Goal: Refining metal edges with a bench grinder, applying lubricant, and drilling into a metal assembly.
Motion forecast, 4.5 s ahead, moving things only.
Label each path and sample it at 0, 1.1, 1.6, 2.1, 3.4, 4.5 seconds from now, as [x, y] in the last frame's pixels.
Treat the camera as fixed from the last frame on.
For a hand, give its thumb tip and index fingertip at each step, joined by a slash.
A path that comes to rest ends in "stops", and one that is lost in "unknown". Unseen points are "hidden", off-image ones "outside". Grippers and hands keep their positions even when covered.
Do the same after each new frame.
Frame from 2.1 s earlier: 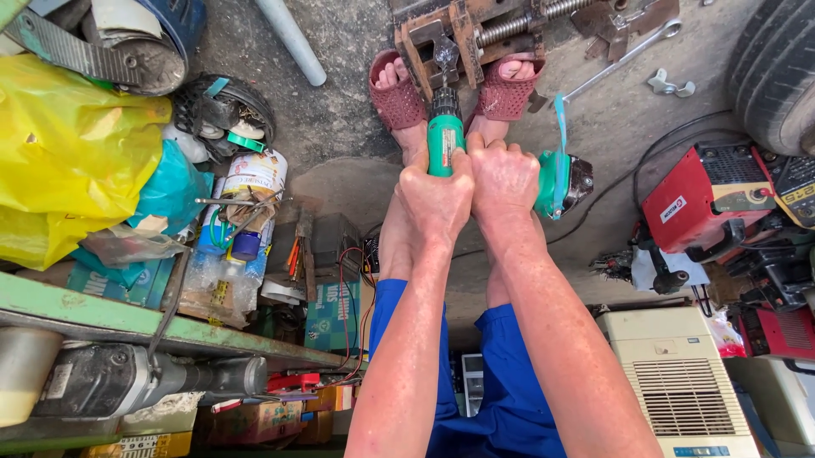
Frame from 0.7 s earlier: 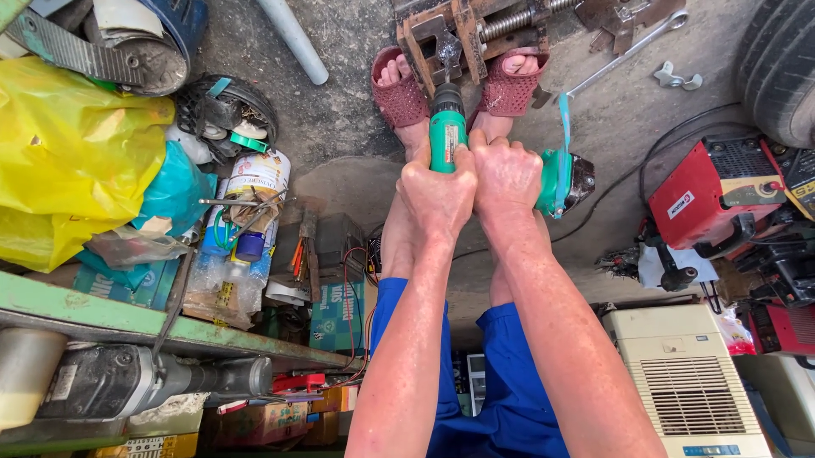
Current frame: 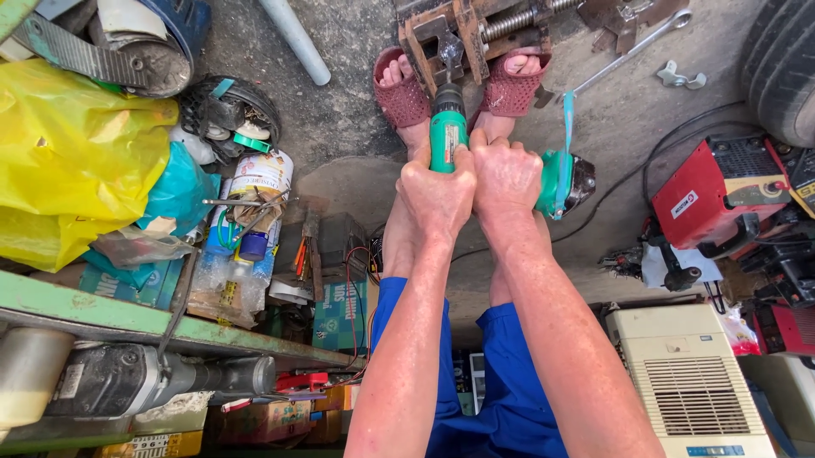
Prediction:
green cordless drill: [452, 144] [452, 143] [452, 145] [459, 167] [467, 176] [463, 165]
left hand: [466, 148]/[440, 138] [465, 148]/[438, 136] [467, 147]/[439, 137] [474, 98]/[477, 110] [481, 108]/[478, 117] [475, 93]/[474, 107]
right hand: [478, 145]/[483, 149] [478, 146]/[482, 149] [482, 145]/[481, 149] [498, 156]/[485, 146] [498, 165]/[496, 169] [491, 157]/[485, 150]

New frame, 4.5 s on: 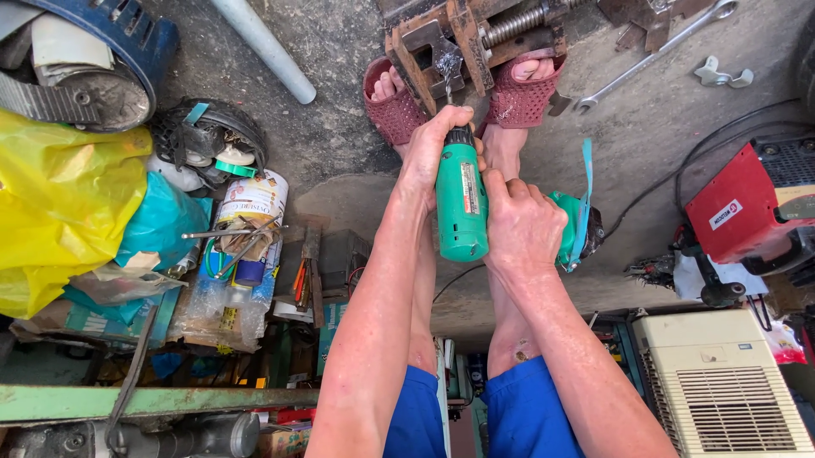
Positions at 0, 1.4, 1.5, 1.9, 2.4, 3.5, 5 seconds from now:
green cordless drill: [465, 195] [455, 182] [456, 183] [456, 182] [456, 180] stops
left hand: [476, 111]/[476, 126] [495, 197]/[456, 176] [481, 196]/[458, 186] [473, 183]/[462, 187] [474, 181]/[461, 184] [475, 178]/[457, 174] [466, 184]/[453, 176]

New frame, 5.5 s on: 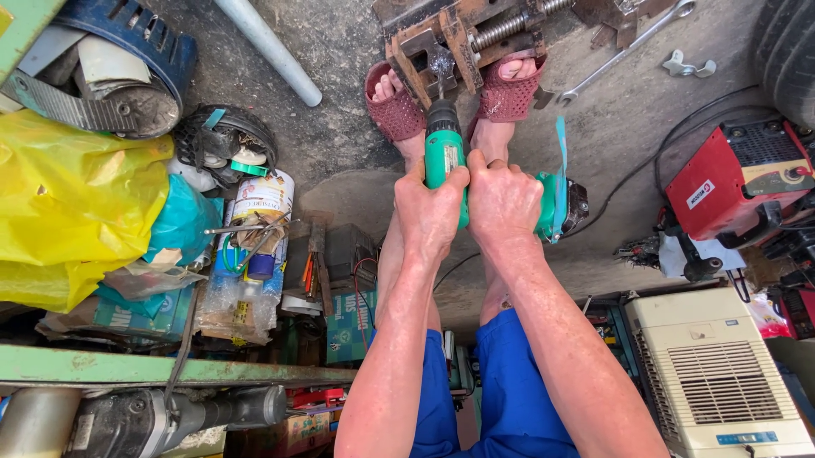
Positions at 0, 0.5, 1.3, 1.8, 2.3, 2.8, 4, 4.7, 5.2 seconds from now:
green cordless drill: [448, 169] [449, 169] [453, 181] [506, 327] [522, 400] [524, 397] [459, 198] [455, 176] [453, 175]
left hand: [460, 175]/[450, 172] [459, 175]/[450, 171] [455, 112]/[455, 135] [475, 237]/[467, 213] [512, 353]/[498, 344] [511, 347]/[498, 337] [490, 199]/[453, 175] [481, 171]/[461, 159] [474, 171]/[456, 161]
right hand: [482, 171]/[481, 174] [484, 171]/[480, 174] [492, 167]/[478, 158] [508, 284]/[498, 271] [502, 311]/[498, 306] [506, 330]/[501, 333] [494, 192]/[491, 194] [484, 177]/[478, 169] [488, 172]/[483, 174]

